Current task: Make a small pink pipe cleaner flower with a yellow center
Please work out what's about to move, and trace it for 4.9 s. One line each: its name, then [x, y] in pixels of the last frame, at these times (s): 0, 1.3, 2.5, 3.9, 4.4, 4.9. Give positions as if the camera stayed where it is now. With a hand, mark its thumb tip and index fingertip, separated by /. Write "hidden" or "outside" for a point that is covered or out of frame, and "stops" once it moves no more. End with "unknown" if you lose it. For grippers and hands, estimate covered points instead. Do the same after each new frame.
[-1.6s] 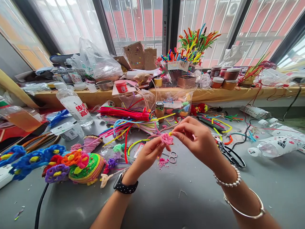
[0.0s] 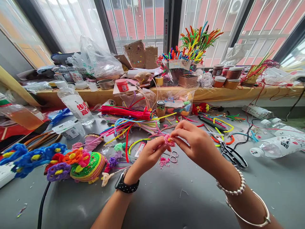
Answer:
pink pipe cleaner flower: [168, 139] [168, 139] [168, 139] [168, 139] [162, 132] [154, 128]
small yellow flower center: [170, 139] [169, 138] hidden hidden [162, 130] [154, 127]
left hand: [169, 145]/[171, 151] [168, 145]/[171, 150] [169, 145]/[170, 152] [168, 144]/[171, 151] [163, 138]/[169, 140] [158, 134]/[166, 132]
right hand: [174, 137]/[171, 140] [175, 138]/[172, 137] [172, 138]/[171, 141] [173, 138]/[171, 139] [178, 130]/[175, 131] [155, 148]/[156, 150]

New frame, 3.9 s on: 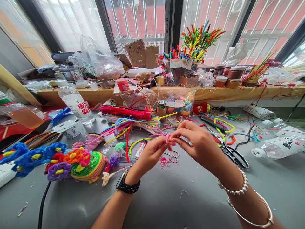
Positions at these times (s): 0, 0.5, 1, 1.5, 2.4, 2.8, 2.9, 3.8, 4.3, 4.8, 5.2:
pink pipe cleaner flower: [169, 139] [163, 132] [155, 128] [147, 120] [118, 118] [146, 121] [138, 117] [137, 121] [143, 124] [139, 129] [139, 132]
small yellow flower center: hidden [163, 130] [155, 127] [147, 119] [116, 116] [145, 120] [137, 116] [137, 120] [144, 123] hidden hidden
red and black lighter: [140, 149] [140, 149] [140, 149] [140, 149] [140, 149] [140, 149] [140, 149] [150, 144] [165, 129] [165, 131] [163, 134]
left hand: [170, 144]/[172, 151] [164, 138]/[170, 140] [159, 134]/[167, 132] [153, 132]/[155, 129] [131, 124]/[131, 119] [150, 131]/[151, 128] [143, 128]/[142, 125] [135, 126]/[136, 124] [138, 127]/[140, 124] [138, 127]/[139, 118] [138, 126]/[127, 114]
right hand: [174, 138]/[172, 139] [179, 130]/[176, 131] [156, 148]/[157, 150] [188, 126]/[188, 129] [199, 135]/[200, 135] [192, 131]/[194, 133] [182, 138]/[185, 141] [150, 145]/[149, 143] [166, 134]/[166, 133] [164, 135]/[163, 134] [160, 137]/[159, 136]

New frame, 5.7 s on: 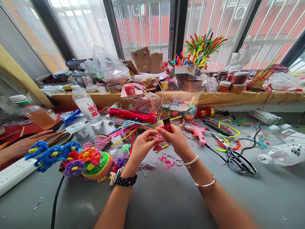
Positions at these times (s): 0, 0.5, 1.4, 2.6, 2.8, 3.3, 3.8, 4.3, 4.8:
pink pipe cleaner flower: [158, 144] [162, 143] [146, 131] [151, 133] [152, 133] [151, 133] [151, 133] [151, 133] [144, 131]
red and black lighter: [167, 126] [172, 123] [161, 143] [160, 144] [160, 144] [159, 144] [159, 144] [159, 144] [163, 143]
left hand: [162, 139]/[160, 136] [164, 142]/[163, 145] [143, 127]/[143, 128] [150, 130]/[149, 129] [150, 130]/[149, 129] [150, 130]/[149, 129] [150, 130]/[149, 130] [150, 130]/[149, 130] [140, 128]/[142, 127]
right hand: [158, 128]/[159, 130] [167, 124]/[165, 127] [161, 132]/[161, 150] [159, 134]/[161, 150] [159, 134]/[161, 150] [159, 134]/[161, 151] [159, 134]/[161, 151] [159, 134]/[161, 150] [168, 130]/[162, 148]

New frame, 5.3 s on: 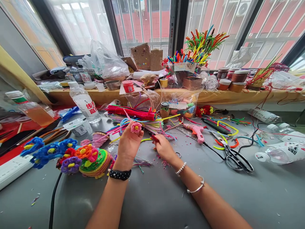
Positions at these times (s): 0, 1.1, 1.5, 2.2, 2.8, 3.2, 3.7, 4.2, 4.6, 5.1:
pink pipe cleaner flower: [136, 128] [143, 127] [158, 133] [162, 135] [169, 143] [177, 139] [173, 136] [175, 138] [164, 130] [148, 122]
small yellow flower center: [136, 128] [143, 126] [159, 133] [163, 135] [169, 143] [177, 138] [174, 134] [177, 136] hidden hidden
red and black lighter: [154, 138] hidden hidden [143, 134] stops
left hand: [132, 123]/[133, 123] [139, 124]/[139, 125] [152, 129]/[152, 129] [157, 132]/[158, 132] [166, 138]/[168, 139] [170, 140]/[168, 135] [174, 142]/[176, 144] [180, 147]/[179, 148] [170, 140]/[170, 139] [154, 130]/[154, 130]
right hand: [155, 142]/[149, 139] [156, 141]/[151, 136] [173, 145]/[169, 130] [174, 150]/[175, 131] [176, 144]/[173, 149] [182, 141]/[181, 147] [182, 143]/[182, 139] [183, 144]/[180, 143] [180, 151]/[181, 152] [186, 160]/[186, 160]

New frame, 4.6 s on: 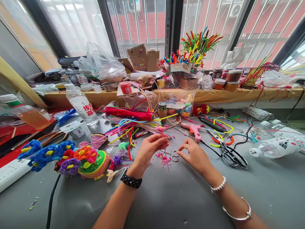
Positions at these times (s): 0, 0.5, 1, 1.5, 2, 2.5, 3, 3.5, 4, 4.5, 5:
pink pipe cleaner flower: [161, 129] [146, 122] [154, 125] [154, 126] [155, 128] [163, 132] [159, 130] [157, 128] [156, 128] [162, 131] [161, 130]
small silver scissors: [172, 155] [176, 155] [182, 155] [180, 146] [172, 153] [168, 165] [168, 162] [167, 158] [170, 156] [170, 160] [169, 159]
left hand: [168, 139]/[168, 138] [151, 129]/[152, 129] [160, 134]/[160, 133] [160, 134]/[160, 131] [160, 134]/[160, 134] [167, 139]/[166, 143] [164, 137]/[164, 139] [161, 134]/[161, 136] [161, 135]/[161, 136] [167, 138]/[165, 142] [166, 137]/[163, 141]
right hand: [178, 150]/[179, 150] [184, 158]/[183, 158] [191, 159]/[189, 161] [183, 150]/[184, 152] [172, 160]/[173, 168] [175, 176]/[169, 181] [167, 170]/[171, 179] [165, 165]/[171, 175] [169, 162]/[171, 173] [172, 170]/[170, 176] [169, 166]/[171, 176]

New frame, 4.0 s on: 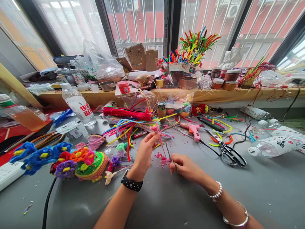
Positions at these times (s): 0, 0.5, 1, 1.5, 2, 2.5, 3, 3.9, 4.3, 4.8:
pink pipe cleaner flower: [155, 128] [162, 131] [160, 131] [157, 130] [155, 130] [164, 126] [164, 120] [178, 125] stops
small silver scissors: [170, 158] [170, 161] [169, 161] [168, 159] [172, 154] [178, 150] [181, 147] [176, 154] stops
left hand: [160, 135]/[160, 137] [166, 139]/[165, 143] [165, 137]/[163, 142] [162, 136]/[161, 139] [161, 135]/[160, 138] [170, 141]/[170, 142] [171, 142]/[172, 145] [174, 147]/[173, 155] stops
right hand: [168, 163]/[171, 174] [172, 172]/[169, 177] [169, 168]/[170, 177] [167, 165]/[172, 176] [169, 159]/[176, 170] [170, 158]/[174, 163] [176, 150]/[173, 158] [178, 156]/[169, 169] stops

